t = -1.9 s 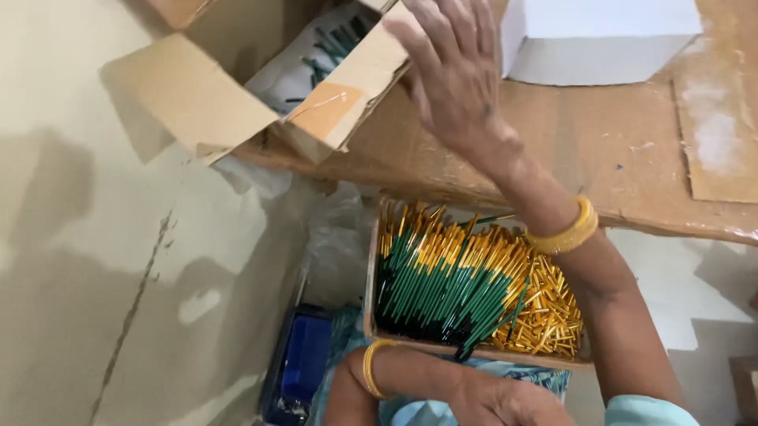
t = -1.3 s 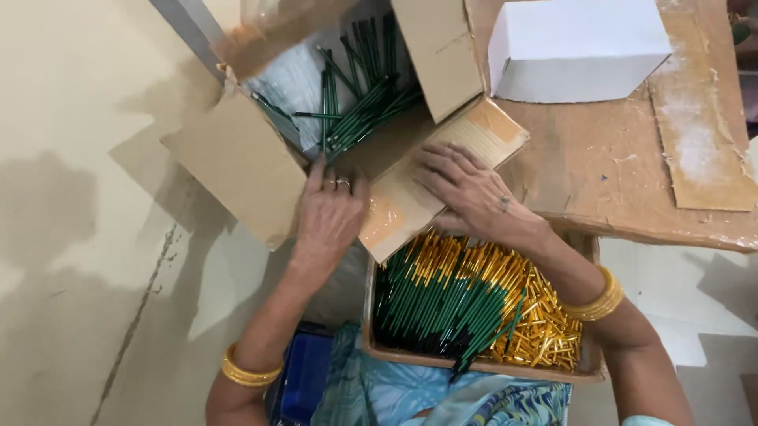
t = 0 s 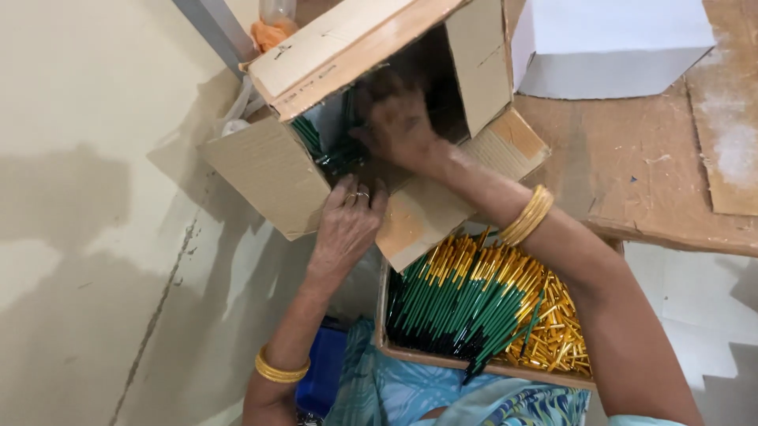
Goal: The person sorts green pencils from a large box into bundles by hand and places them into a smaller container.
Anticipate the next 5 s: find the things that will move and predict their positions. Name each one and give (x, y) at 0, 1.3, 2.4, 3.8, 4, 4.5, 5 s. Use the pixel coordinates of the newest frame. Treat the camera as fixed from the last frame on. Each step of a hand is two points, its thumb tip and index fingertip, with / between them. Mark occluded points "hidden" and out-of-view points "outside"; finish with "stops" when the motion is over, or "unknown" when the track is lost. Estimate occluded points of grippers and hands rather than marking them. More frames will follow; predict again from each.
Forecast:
large brown cardboard box: (373, 112) (349, 109) (391, 73) (431, 113) (435, 111) (433, 109) (430, 123)
bundle of green pencils: (332, 140) (332, 140) (332, 140) (393, 136) (445, 116) (447, 114) (405, 138)
small white wrapping sheet: (332, 118) (424, 183) (212, 115) (274, 55) stops
left hand: (373, 204)/(374, 182) (354, 171)/(354, 176) (402, 129)/(396, 143) (403, 196)/(407, 175) (406, 195)/(410, 179) (401, 199)/(408, 179) (398, 200)/(404, 178)
right hand: (357, 134)/(362, 89) (471, 205)/(461, 180) (200, 199)/(195, 150) (377, 118)/(373, 93) (358, 135)/(367, 116) (359, 130)/(358, 100) (414, 147)/(418, 118)

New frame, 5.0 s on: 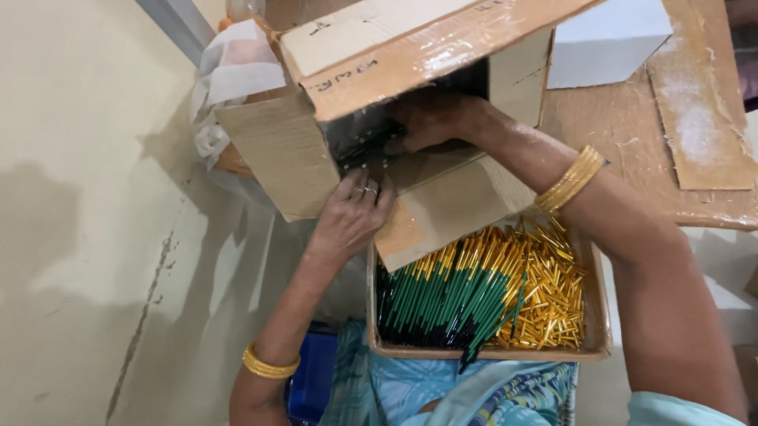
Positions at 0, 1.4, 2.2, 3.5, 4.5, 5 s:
large brown cardboard box: (403, 124) (401, 128) (393, 113) (407, 112) (399, 84) (381, 82)
bundle of green pencils: (379, 140) (382, 144) (404, 141) (416, 83) (475, 22) (452, 45)
left hand: (377, 200)/(381, 179) (383, 198)/(384, 180) (385, 194)/(385, 175) (387, 188)/(387, 173) (384, 180)/(385, 171) (365, 198)/(411, 152)
right hand: (389, 148)/(390, 119) (382, 154)/(396, 109) (438, 155)/(416, 129) (426, 100)/(421, 75) (440, 37)/(442, 13) (431, 54)/(434, 36)

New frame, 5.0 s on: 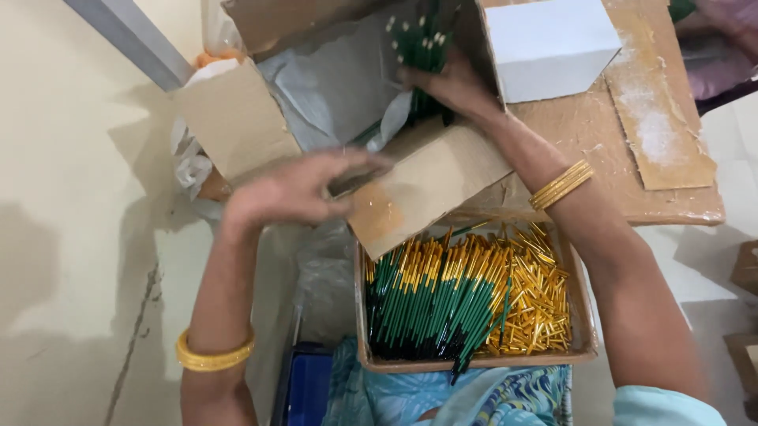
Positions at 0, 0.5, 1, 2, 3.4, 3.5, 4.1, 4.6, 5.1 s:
large brown cardboard box: (361, 101) (361, 101) (374, 110) (364, 127) (396, 124) (397, 126) (393, 128) stops
bundle of green pencils: (424, 59) (429, 43) (424, 60) (359, 154) (367, 98) (367, 96) (354, 111) (411, 107) (404, 116)
large white wrapping sheet: (338, 83) (358, 68) (354, 81) (286, 57) (314, 52) (312, 51) (306, 51) stops
left hand: (348, 210)/(390, 162) (335, 81)/(335, 80) (308, 89)/(307, 73) (277, 92)/(247, 57) (275, 86)/(258, 60) (271, 91)/(259, 52) (274, 91)/(260, 56) (268, 79)/(254, 58) (265, 81)/(254, 54)
right hand: (405, 69)/(407, 52) (404, 48)/(406, 44) (398, 74)/(400, 53) (377, 156)/(352, 127) (375, 123)/(356, 79) (366, 128)/(345, 73) (382, 115)/(360, 91) (432, 113)/(419, 96) (421, 127)/(417, 114)

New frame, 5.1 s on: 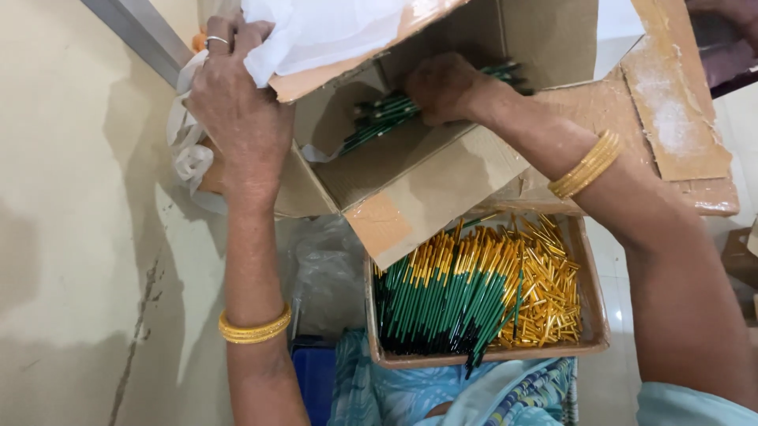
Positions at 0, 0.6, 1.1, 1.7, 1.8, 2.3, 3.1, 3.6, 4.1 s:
large brown cardboard box: (409, 112) (414, 112) (366, 87) (334, 63) stops
bundle of green pencils: (415, 101) (380, 120) (558, 72) (563, 111) (557, 116) (535, 118) (577, 102) (591, 129) (563, 168)
large white wrapping sheet: (326, 31) (334, 37) (205, 29) (138, 123) (143, 140) (167, 70) (143, 92) (152, 33) (152, 33)
left hand: (278, 59)/(267, 29) (292, 66)/(268, 34) (232, 21)/(202, 15) (164, 180)/(118, 153) (200, 197)/(157, 178) (205, 99)/(181, 91) (210, 115)/(199, 119) (234, 161)/(195, 136) (476, 256)/(473, 230)
right hand: (432, 112)/(428, 98) (409, 126)/(404, 108) (517, 114)/(526, 79) (535, 131)/(544, 130) (531, 135)/(542, 131) (512, 135)/(523, 134) (541, 118)/(551, 117) (559, 128)/(583, 109) (526, 203)/(527, 183)

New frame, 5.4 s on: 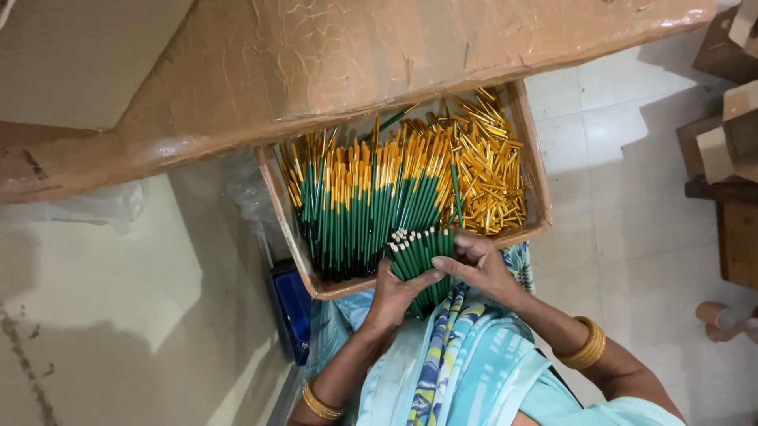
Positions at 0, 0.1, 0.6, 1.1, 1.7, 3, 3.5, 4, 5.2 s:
bundle of green pencils: (420, 266) (423, 266) (425, 263) (424, 272) (426, 265) (425, 258) (425, 256) (422, 273) (437, 258)
left hand: (440, 274)/(437, 259) (441, 274)/(437, 258) (436, 271)/(432, 256) (429, 263)/(429, 254) (434, 267)/(432, 252) (428, 260)/(425, 249) (429, 265)/(426, 230) (427, 270)/(434, 253) (433, 287)/(437, 237)
right hand: (438, 264)/(438, 257) (439, 265)/(434, 255) (443, 254)/(437, 249) (462, 288)/(426, 277) (472, 258)/(466, 248) (460, 231)/(456, 234) (448, 247)/(441, 242) (451, 275)/(453, 253) (456, 250)/(452, 249)

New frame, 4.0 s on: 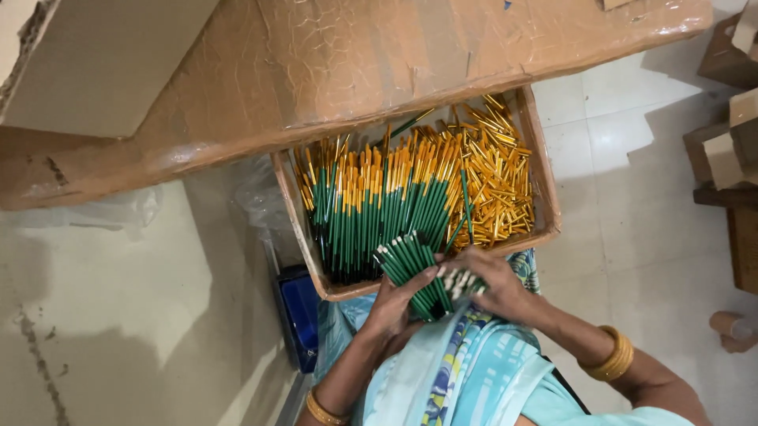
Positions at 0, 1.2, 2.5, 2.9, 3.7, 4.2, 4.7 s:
bundle of green pencils: (426, 277) (440, 262) (437, 277) (426, 298) (442, 263) (438, 312) (524, 117)
left hand: (431, 273)/(437, 257) (437, 290)/(439, 242) (433, 292)/(438, 267) (425, 296)/(443, 252) (428, 289)/(434, 246) (449, 257)/(472, 239) (436, 120)/(457, 59)
right hand: (454, 279)/(455, 257) (458, 254)/(455, 254) (437, 285)/(436, 264) (448, 302)/(424, 283) (428, 274)/(426, 257) (454, 293)/(418, 299) (482, 146)/(506, 62)

